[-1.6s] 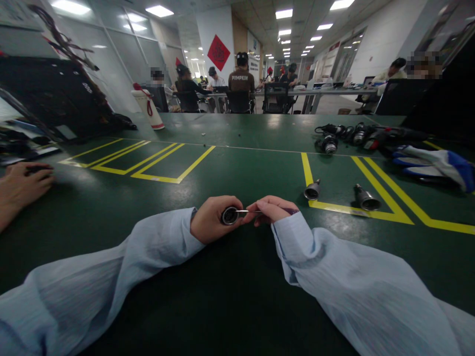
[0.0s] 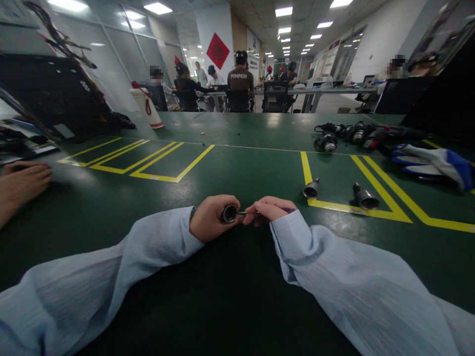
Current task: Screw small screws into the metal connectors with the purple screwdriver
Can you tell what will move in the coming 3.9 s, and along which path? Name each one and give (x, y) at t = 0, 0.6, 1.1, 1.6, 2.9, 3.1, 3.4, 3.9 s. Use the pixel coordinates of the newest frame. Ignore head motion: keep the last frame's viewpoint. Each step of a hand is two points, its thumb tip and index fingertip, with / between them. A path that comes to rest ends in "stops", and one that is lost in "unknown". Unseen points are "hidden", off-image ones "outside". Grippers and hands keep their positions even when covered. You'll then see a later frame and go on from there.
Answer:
purple screwdriver: (261, 213) (263, 213) (261, 211) (270, 206) hidden hidden hidden hidden
cylindrical metal connector: (229, 213) (229, 213) (228, 210) (229, 210) hidden hidden (195, 197) hidden
left hand: (242, 218)/(237, 216) (241, 217)/(237, 216) (243, 216)/(236, 213) (243, 215)/(242, 215) (204, 193)/(204, 197) (203, 192)/(203, 196) (210, 200)/(205, 190) (216, 206)/(216, 189)
right hand: (254, 204)/(247, 213) (254, 204)/(246, 214) (257, 201)/(248, 210) (263, 197)/(259, 206) (297, 189)/(298, 185) (299, 190)/(297, 185) (299, 190)/(296, 187) (295, 191)/(295, 190)

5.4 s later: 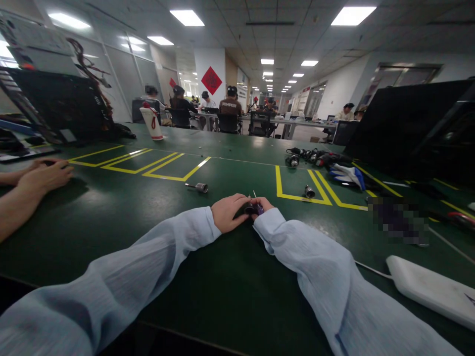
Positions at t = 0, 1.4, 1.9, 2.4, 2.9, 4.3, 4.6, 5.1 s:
purple screwdriver: (257, 205) (273, 214) (288, 220) (287, 219) (280, 227) (279, 227) (276, 228) (281, 224)
cylindrical metal connector: (249, 209) (244, 206) (239, 203) (243, 203) (250, 210) (243, 208) stops
left hand: (247, 216)/(252, 202) (248, 208)/(246, 200) (241, 201)/(243, 194) (242, 204)/(246, 195) (248, 211)/(253, 201) (247, 208)/(245, 201) stops
right hand: (252, 215)/(250, 203) (269, 209)/(263, 210) (274, 205)/(274, 228) (274, 208)/(277, 227) (270, 217)/(265, 227) (265, 214)/(267, 231) (264, 216)/(265, 233) (268, 214)/(273, 234)

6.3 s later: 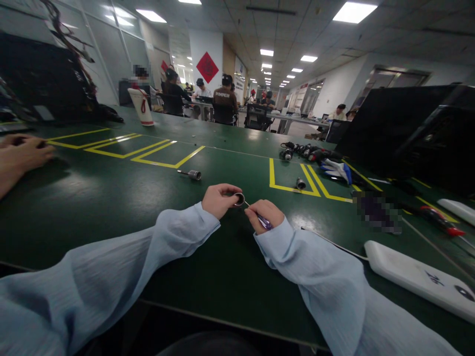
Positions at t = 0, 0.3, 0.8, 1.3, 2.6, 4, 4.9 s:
purple screwdriver: (258, 216) (258, 215) (258, 215) (257, 217) (261, 219) (265, 210) (271, 211)
right hand: (247, 212)/(246, 217) (248, 211)/(247, 216) (249, 211)/(248, 216) (248, 213)/(246, 219) (251, 212)/(248, 219) (253, 200)/(252, 212) (258, 199)/(257, 214)

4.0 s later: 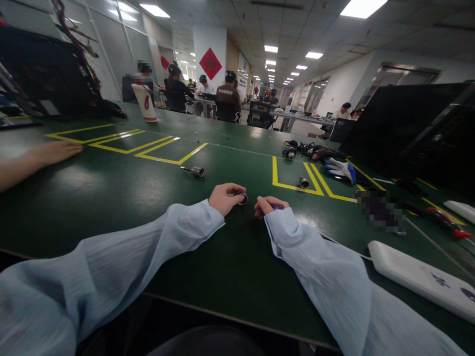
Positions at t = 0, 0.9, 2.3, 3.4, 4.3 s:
cylindrical metal connector: (242, 199) (242, 199) (245, 195) (237, 190) (241, 166)
left hand: (246, 198)/(246, 191) (247, 198)/(246, 192) (247, 197)/(247, 189) (238, 190)/(239, 183) (242, 166)/(242, 161)
right hand: (256, 196)/(255, 208) (262, 195)/(261, 211) (254, 206)/(252, 214) (258, 209)/(254, 217) (257, 193)/(255, 204)

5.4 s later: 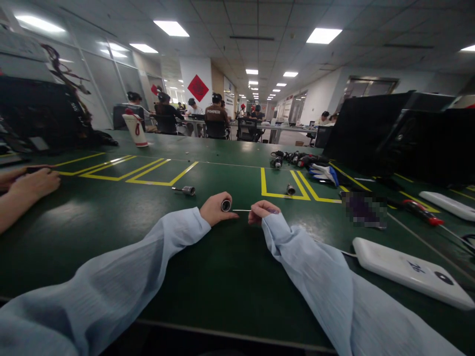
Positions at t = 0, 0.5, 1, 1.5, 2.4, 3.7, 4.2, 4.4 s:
purple screwdriver: (257, 212) (250, 217) (249, 214) stops
left hand: (238, 216)/(229, 207) (232, 213)/(231, 213) (231, 209)/(229, 210) stops
right hand: (252, 205)/(254, 210) (242, 216)/(240, 218) (245, 210)/(243, 212) stops

